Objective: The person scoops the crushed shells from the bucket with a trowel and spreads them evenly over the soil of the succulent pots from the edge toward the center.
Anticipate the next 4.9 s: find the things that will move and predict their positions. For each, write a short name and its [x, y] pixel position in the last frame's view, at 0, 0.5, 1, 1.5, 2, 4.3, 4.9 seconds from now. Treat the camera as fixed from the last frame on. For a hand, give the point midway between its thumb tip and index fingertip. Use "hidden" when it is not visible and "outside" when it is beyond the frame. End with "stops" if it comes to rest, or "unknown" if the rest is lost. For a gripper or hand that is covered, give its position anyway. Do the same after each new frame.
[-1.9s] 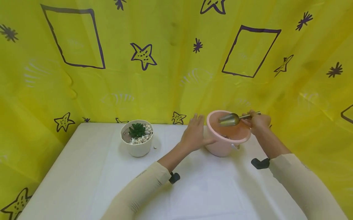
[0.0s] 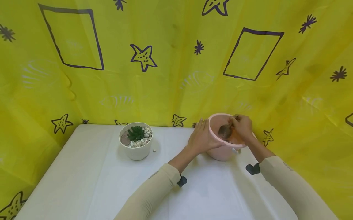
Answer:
metal trowel: [226, 130] [227, 131] [228, 133] [232, 135] [232, 137] [223, 135] [223, 134]
right hand: [234, 120] [233, 121] [234, 123] [239, 125] [239, 127] [230, 128] [232, 126]

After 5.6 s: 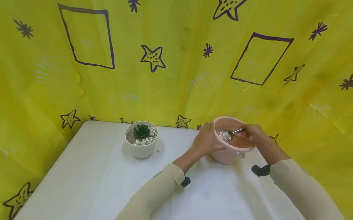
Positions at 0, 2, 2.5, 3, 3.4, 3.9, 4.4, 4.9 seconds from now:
metal trowel: [230, 134] hidden [244, 128] [238, 121] [225, 117] [210, 116] [193, 116] [179, 118]
scoop of crushed shells: [224, 136] hidden [236, 127] [229, 120] [216, 117] [202, 115] [185, 117] [172, 119]
left hand: [223, 134] [223, 134] [224, 134] [214, 135] [199, 135] [180, 133] [151, 135] [140, 138]

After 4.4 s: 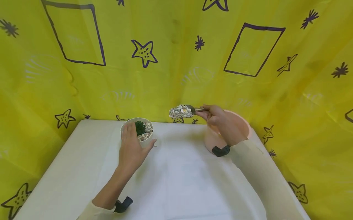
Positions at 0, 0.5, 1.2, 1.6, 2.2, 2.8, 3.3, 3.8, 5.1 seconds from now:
metal trowel: [188, 111] [174, 113] [168, 119] [169, 118] [171, 118] [171, 118] [170, 117] [169, 116] [168, 114]
scoop of crushed shells: [180, 112] [167, 114] [161, 120] [162, 119] [164, 119] [164, 119] [164, 119] [164, 117] [162, 116]
left hand: [146, 131] [135, 135] [135, 133] [135, 131] [138, 129] stops
right hand: [204, 107] [190, 107] [182, 114] [183, 113] [186, 112] [186, 111] [186, 111] [186, 109] [185, 106]

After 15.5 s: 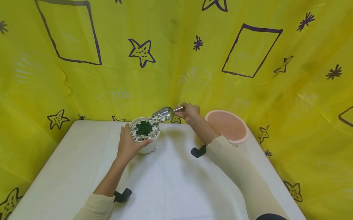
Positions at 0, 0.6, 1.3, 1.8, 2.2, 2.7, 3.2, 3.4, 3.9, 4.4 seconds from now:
scoop of crushed shells: [160, 118] [158, 118] [156, 117] [154, 116] [158, 119] [161, 122] [160, 124] [158, 126] [154, 130] [154, 130]

